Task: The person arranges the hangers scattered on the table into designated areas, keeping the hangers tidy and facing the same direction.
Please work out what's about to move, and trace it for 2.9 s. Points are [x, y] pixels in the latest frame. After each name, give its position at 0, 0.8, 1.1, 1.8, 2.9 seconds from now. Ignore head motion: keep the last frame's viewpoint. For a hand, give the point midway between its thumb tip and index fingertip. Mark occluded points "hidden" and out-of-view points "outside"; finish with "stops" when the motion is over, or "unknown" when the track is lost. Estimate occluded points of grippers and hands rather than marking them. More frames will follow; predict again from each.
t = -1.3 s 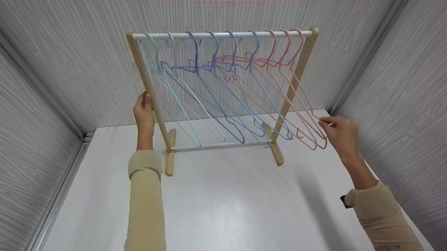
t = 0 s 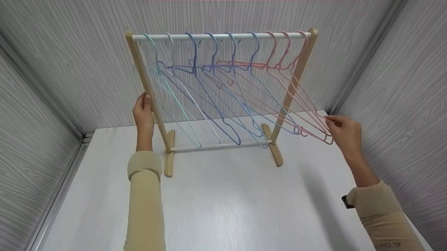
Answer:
right hand: [324, 115] [326, 115] [326, 113] [333, 109] [339, 109]

